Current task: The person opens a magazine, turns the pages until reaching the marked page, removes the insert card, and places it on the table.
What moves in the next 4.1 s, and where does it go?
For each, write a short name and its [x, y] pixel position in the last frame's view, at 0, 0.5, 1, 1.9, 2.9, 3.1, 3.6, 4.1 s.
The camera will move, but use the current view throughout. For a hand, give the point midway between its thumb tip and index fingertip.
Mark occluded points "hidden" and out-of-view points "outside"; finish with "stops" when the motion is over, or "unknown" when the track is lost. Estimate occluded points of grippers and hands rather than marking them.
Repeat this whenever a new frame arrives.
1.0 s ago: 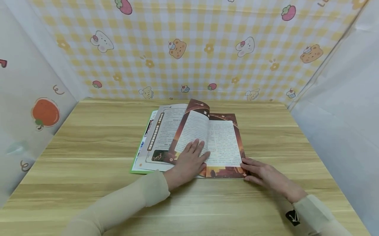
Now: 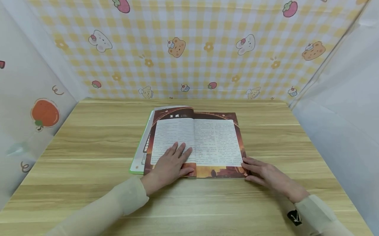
left hand: [189, 160] [183, 160] [177, 161] stops

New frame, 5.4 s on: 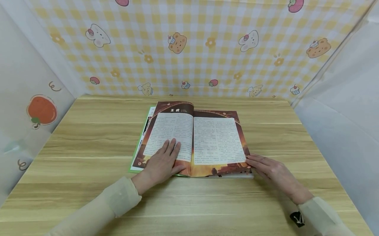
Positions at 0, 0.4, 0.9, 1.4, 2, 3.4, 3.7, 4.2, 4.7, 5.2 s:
left hand: [179, 156] [180, 154] [184, 155] [194, 158] [223, 173] [235, 168] [235, 166] [233, 164] [234, 158] [235, 155]
right hand: [249, 166] [250, 166] [250, 166] [250, 167] [250, 166] [250, 167] [250, 167] [252, 165] [249, 168] [243, 173]

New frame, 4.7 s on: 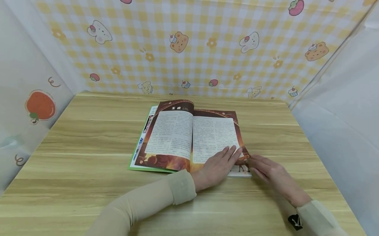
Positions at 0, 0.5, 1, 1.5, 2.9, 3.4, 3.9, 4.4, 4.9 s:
left hand: [233, 157] [234, 154] [235, 148] [220, 143] [201, 155] [199, 156] [190, 155] [184, 158] [184, 158]
right hand: [248, 167] [242, 172] stops

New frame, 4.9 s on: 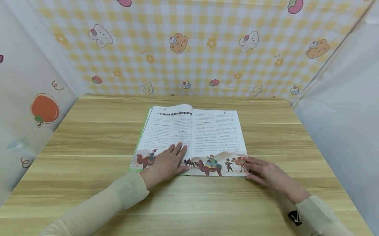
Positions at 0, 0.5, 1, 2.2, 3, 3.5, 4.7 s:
right hand: [243, 172] [246, 170] [247, 170] [250, 165] stops

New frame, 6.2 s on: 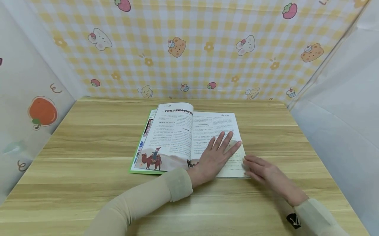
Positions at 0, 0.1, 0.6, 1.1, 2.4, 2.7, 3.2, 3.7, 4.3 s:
left hand: [227, 150] [226, 149] [223, 153] [216, 161] [212, 162] [205, 161] [198, 157] [190, 157] [182, 158]

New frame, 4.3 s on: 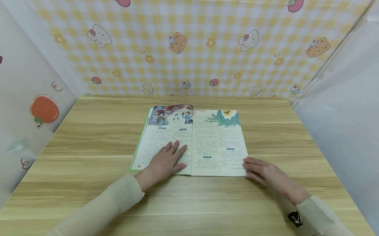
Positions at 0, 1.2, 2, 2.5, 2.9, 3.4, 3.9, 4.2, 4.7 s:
left hand: [183, 156] [179, 160] [178, 158] [181, 156] [184, 155] [196, 156] [219, 165] [229, 166] [239, 163]
right hand: [245, 172] [246, 171] [249, 173] [248, 166] stops

